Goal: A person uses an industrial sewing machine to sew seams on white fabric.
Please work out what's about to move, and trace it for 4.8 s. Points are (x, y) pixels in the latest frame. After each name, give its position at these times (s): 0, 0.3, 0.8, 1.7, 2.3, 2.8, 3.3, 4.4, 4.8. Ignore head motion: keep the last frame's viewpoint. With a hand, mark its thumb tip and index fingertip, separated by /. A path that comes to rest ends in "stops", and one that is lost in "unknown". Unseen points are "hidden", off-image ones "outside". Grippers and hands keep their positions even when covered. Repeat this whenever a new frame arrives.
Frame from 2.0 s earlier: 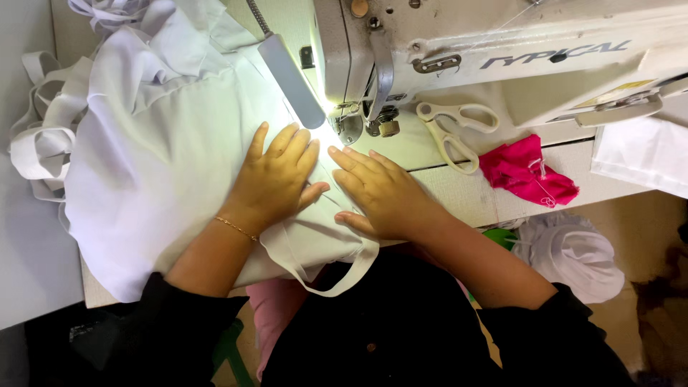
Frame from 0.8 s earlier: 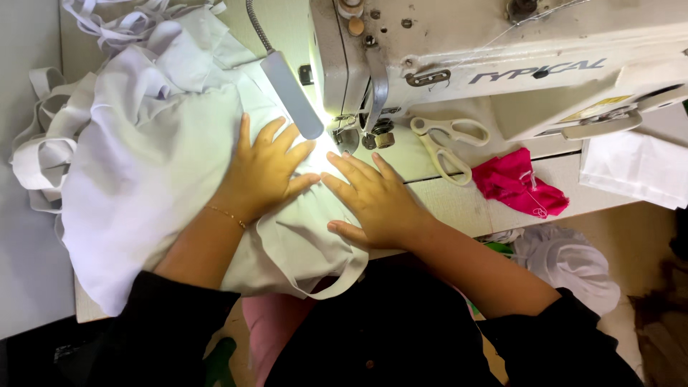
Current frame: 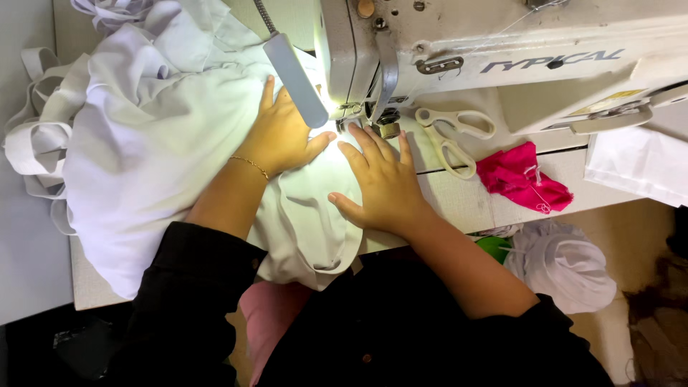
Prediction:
white fabric garment: (193, 156) (193, 154) (195, 150) (192, 151) (207, 155) (218, 171) (227, 172) (210, 187) (210, 183)
white elastic band loop: (328, 269) (332, 267) (334, 253) (323, 241) (329, 301) (329, 301) (329, 301) (311, 260) (323, 262)
left hand: (328, 134)/(324, 105) (320, 133)/(320, 113) (315, 117)/(328, 94) (345, 140)/(328, 84) (306, 182)/(309, 155) (129, 166)/(138, 152) (241, 214)/(244, 197) (356, 263)/(361, 229) (361, 275)/(362, 267)
right hand: (332, 195)/(343, 146) (335, 200)/(344, 148) (332, 197)/(345, 145) (334, 205)/(346, 148) (382, 220)/(370, 216) (344, 275)/(366, 265) (365, 336)/(394, 319) (377, 244)/(388, 248) (386, 228)/(396, 246)

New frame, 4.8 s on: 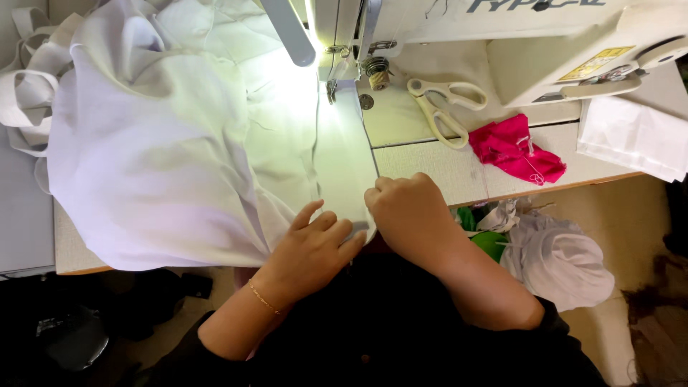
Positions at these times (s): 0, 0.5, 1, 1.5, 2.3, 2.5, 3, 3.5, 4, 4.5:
white elastic band loop: (312, 188) (337, 175) (334, 154) (331, 155) (338, 185) (337, 186) (332, 155) (330, 151) (324, 155) (326, 131)
left hand: (355, 245)/(356, 237) (363, 260)/(362, 254) (336, 229)/(351, 201) (333, 230)/(345, 207) (353, 245)/(342, 248) (356, 260)/(342, 258) (351, 231)/(350, 196) (352, 234)/(350, 197) (350, 223)/(348, 200) (353, 215)/(359, 179)
right hand: (380, 197)/(390, 215) (348, 208)/(362, 216) (375, 208)/(366, 201) (352, 210)/(360, 209) (378, 217)/(361, 215) (360, 240)/(346, 216) (362, 224)/(352, 219) (357, 231)/(353, 223) (367, 226)/(357, 200) (359, 250)/(354, 207)

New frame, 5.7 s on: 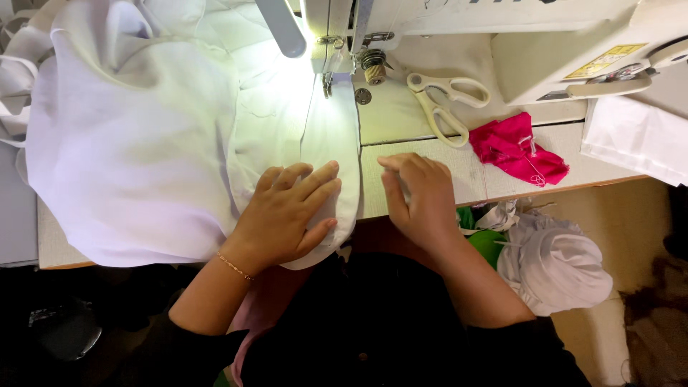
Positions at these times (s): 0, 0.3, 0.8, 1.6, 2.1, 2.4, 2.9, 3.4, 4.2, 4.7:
white elastic band loop: (295, 151) (294, 152) (300, 163) (309, 176) (305, 150) (300, 150) (294, 174) (324, 231) (356, 209) (308, 191)
left hand: (334, 222)/(339, 182) (333, 221)/(336, 188) (355, 259)/(331, 227) (350, 236)/(355, 220) (344, 209)/(345, 179) (340, 220)/(336, 177) (335, 253)/(328, 235) (335, 272)/(319, 242) (332, 242)/(331, 238) (344, 255)/(344, 252)
right hand: (383, 173)/(376, 161) (347, 161)/(354, 139) (357, 184)/(359, 156) (374, 193)/(357, 193) (367, 221)/(344, 207) (365, 228)/(346, 208) (360, 222)/(344, 211) (370, 222)/(362, 227) (375, 252)/(372, 246) (352, 264)/(356, 266)

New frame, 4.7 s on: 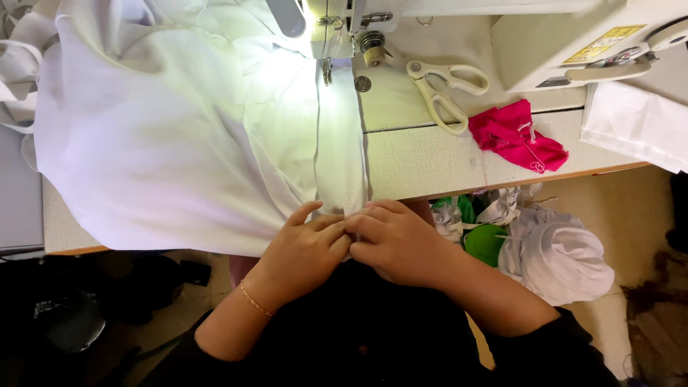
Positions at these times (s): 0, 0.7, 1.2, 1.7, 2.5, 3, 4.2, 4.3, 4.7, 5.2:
white fabric garment: (199, 129) (198, 131) (198, 127) (199, 115) (194, 121) (194, 115) (183, 93) (185, 92) (184, 93) (206, 105)
white elastic band loop: (310, 177) (305, 147) (313, 154) (302, 145) (294, 126) (292, 121) (283, 108) (289, 89) (289, 89) (295, 117)
left hand: (345, 241)/(345, 238) (326, 211)/(341, 198) (341, 218)/(358, 200) (340, 216)/(348, 184) (325, 200)/(341, 162) (328, 187)/(343, 156) (303, 183)/(286, 173) (303, 174)/(285, 169) (306, 167)/(318, 131) (319, 204)/(314, 183)
right hand: (353, 248)/(357, 251) (381, 199)/(362, 196) (370, 200)/(354, 180) (359, 221)/(351, 186) (350, 205)/(343, 165) (351, 195)/(346, 151) (321, 188)/(330, 184) (296, 185)/(302, 161) (308, 163)/(317, 160) (346, 247)/(373, 238)

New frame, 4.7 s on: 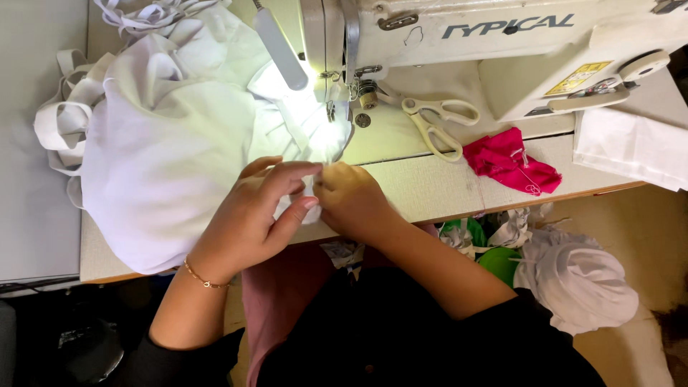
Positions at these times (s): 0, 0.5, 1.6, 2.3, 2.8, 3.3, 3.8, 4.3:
white fabric garment: (206, 140) (224, 148) (231, 157) (229, 158) (228, 160) (229, 159) (231, 159) (224, 154)
white elastic band loop: (297, 134) (301, 154) (308, 170) (303, 187) (296, 164) (295, 162) (301, 164) (297, 148)
left hand: (310, 199)/(319, 168) (325, 232)/(320, 213) (351, 224)/(347, 233) (359, 248)/(359, 244) (321, 220)/(346, 200) (322, 216)/(340, 209) (340, 229)/(345, 210) (338, 201)/(340, 179)
right hand: (314, 195)/(322, 191) (349, 271)/(374, 263) (365, 210)/(366, 211) (348, 221)/(352, 220) (345, 225)/(346, 220) (355, 227)/(348, 222) (357, 237)/(342, 214) (353, 208)/(341, 184)

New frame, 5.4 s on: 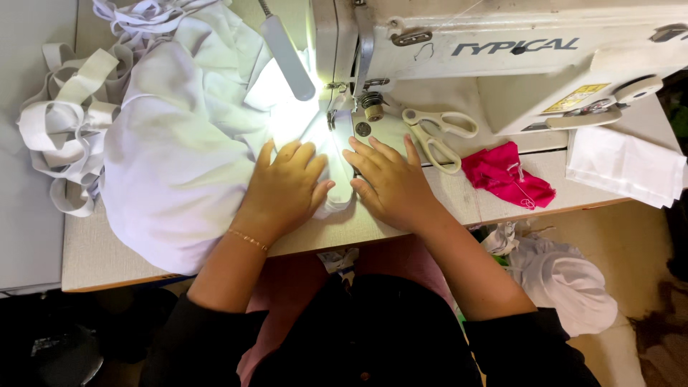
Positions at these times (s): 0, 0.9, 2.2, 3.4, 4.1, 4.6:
white fabric garment: (220, 145) (240, 149) (241, 163) stops
white elastic band loop: (328, 177) (330, 177) (317, 190) (331, 203) (309, 184) (310, 189)
left hand: (330, 183)/(323, 162) (244, 241)/(236, 246) (362, 237)/(361, 242) (346, 282)/(344, 274) (343, 235)/(343, 214) (348, 263)/(341, 243)
right hand: (352, 180)/(343, 155) (375, 246)/(365, 243) (366, 225)/(369, 219) (355, 224)/(356, 226) (366, 233)/(363, 212) (352, 230)/(355, 232)

